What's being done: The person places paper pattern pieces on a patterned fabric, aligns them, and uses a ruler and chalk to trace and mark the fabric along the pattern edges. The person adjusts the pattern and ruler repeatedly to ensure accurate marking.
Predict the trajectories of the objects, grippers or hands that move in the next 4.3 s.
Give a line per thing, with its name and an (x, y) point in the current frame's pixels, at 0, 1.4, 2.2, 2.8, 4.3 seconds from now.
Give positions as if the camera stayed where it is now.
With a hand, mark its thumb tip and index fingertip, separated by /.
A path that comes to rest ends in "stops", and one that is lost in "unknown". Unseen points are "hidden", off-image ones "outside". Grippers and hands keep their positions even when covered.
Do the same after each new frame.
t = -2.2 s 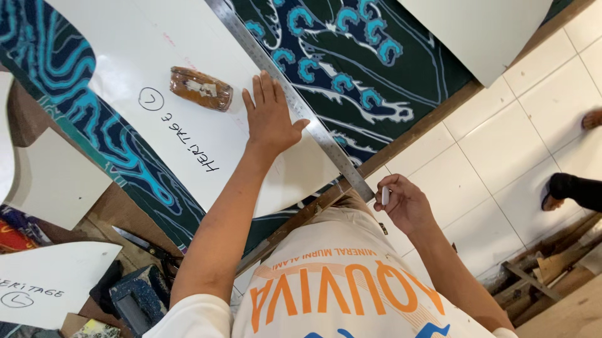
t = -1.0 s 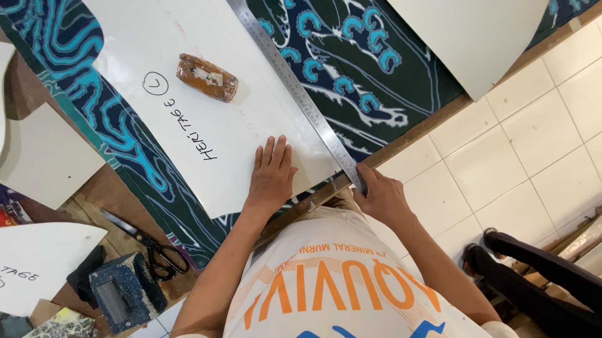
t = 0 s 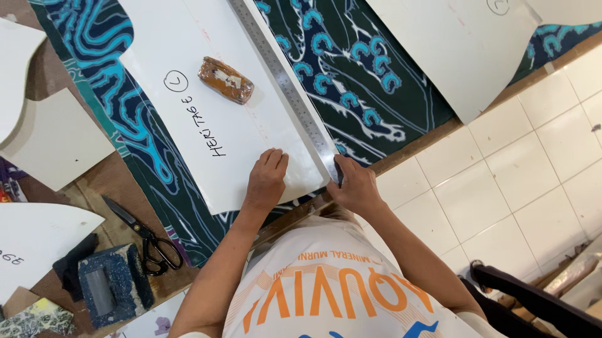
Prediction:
long steel ruler: (280, 75) (337, 23) (324, 22) (326, 28) outside
left hand: (277, 169)/(285, 155) (279, 178)/(280, 164) (273, 177)/(274, 163) (274, 172)/(263, 164) (266, 172)/(256, 169)
right hand: (331, 182)/(336, 158) (392, 156)/(400, 138) (383, 154)/(394, 139) (383, 155)/(396, 140) (380, 151)/(389, 137)

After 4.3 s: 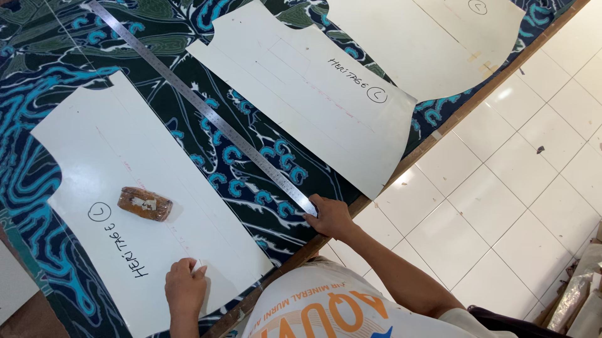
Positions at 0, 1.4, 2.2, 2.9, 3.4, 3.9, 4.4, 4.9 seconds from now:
long steel ruler: (202, 106) (204, 135) (192, 124) (193, 118) (197, 118) (203, 111) (206, 117) (202, 122)

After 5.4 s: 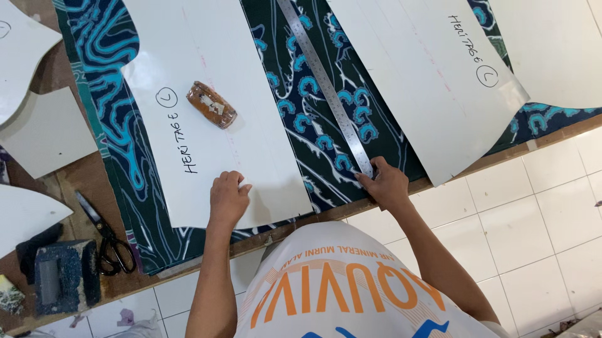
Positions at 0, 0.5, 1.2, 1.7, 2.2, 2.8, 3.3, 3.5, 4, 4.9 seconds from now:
long steel ruler: (315, 64) (312, 68) (449, 75) hidden hidden (334, 193) stops
green and blue patterned fabric: (315, 94) (315, 94) (315, 94) (315, 94) (315, 94) (315, 94) (315, 94) (315, 94) (282, 71) (266, 86)
white triangular tailor's chalk: (243, 183) (243, 184) (246, 183) (236, 185) (135, 222) (87, 216) (74, 209) (69, 206) (69, 201) (69, 201)
left hand: (248, 186)/(241, 182) (249, 188)/(241, 183) (251, 186)/(244, 180) (241, 185)/(236, 182) (145, 218)/(137, 218) (96, 212)/(90, 211) (91, 198)/(74, 193) (108, 194)/(94, 198) (109, 199)/(105, 207) (140, 185)/(136, 188)
right hand: (356, 177)/(372, 166) (351, 179)/(366, 164) (444, 157)/(457, 156) (505, 140)/(512, 143) (460, 123)/(465, 117) (302, 182)/(308, 176) (310, 176)/(318, 177) (309, 172)/(319, 176) stops

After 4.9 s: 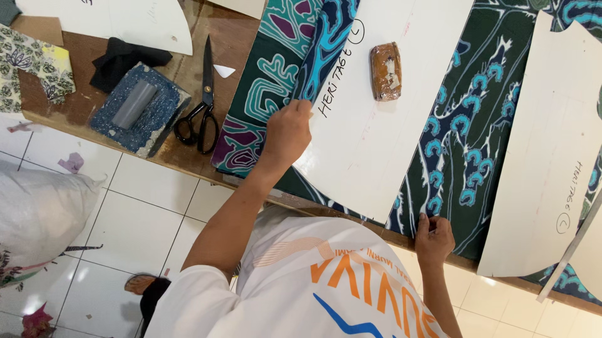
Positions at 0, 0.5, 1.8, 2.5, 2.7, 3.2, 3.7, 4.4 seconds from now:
white paper pattern piece marked HERITAGE L: (540, 150) (540, 150) (546, 223) (536, 215) (544, 215) (549, 206) (522, 192) (508, 191)
green and blue patterned fabric: (466, 131) (465, 145) (424, 153) stops
white tailor's chalk: hidden hidden hidden (489, 282) (471, 277) (469, 276) hidden hidden
left hand: (309, 114)/(305, 113) (260, 109)/(256, 99) (423, 226)/(430, 217) (450, 223)/(443, 209) (452, 218)/(448, 208) (427, 226)/(425, 210) (405, 221)/(402, 204) (396, 220)/(390, 219)
right hand: (424, 214)/(429, 224) (423, 221)/(428, 231) (528, 295)/(532, 302) (492, 262)/(492, 262) (474, 256)/(473, 255) (467, 257)/(470, 254) (487, 257)/(490, 254) (488, 253)/(497, 246)

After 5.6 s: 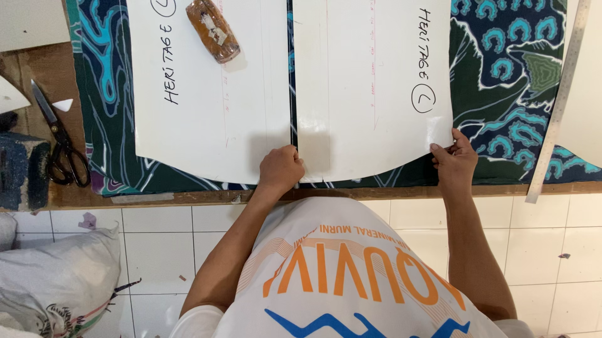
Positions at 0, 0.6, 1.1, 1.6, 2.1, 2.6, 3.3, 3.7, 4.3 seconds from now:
white paper pattern piece marked HERITAGE L: (373, 66) (373, 64) (372, 77) (369, 101) (366, 94) (366, 52) (361, 61) (363, 91) (366, 100)
left hand: (299, 162)/(294, 166) (299, 160)/(295, 165) (298, 162)/(293, 166) (298, 162)/(294, 165) (296, 164)/(292, 167) (301, 164)/(301, 131) (304, 165)/(304, 131) stops

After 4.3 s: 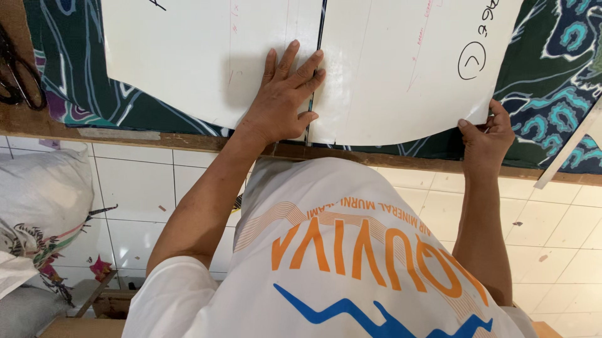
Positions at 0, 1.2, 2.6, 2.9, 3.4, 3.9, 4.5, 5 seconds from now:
white paper pattern piece marked HERITAGE L: (414, 52) (390, 56) stops
white tailor's chalk: hidden hidden hidden (344, 118) (296, 120) hidden hidden hidden
left hand: (314, 116)/(324, 74) (313, 126)/(318, 86) (292, 111)/(301, 66) (294, 115)/(304, 62) (293, 115)/(310, 85) (289, 115)/(314, 91) (308, 107)/(320, 88) (298, 107)/(327, 95)
right hand: (459, 120)/(479, 99) (299, 15)/outside (401, 17)/(399, 30) (338, 122)/(336, 111) (306, 134)/(298, 126) (348, 138)/(342, 126) (333, 129)/(329, 119) (326, 131)/(323, 122)

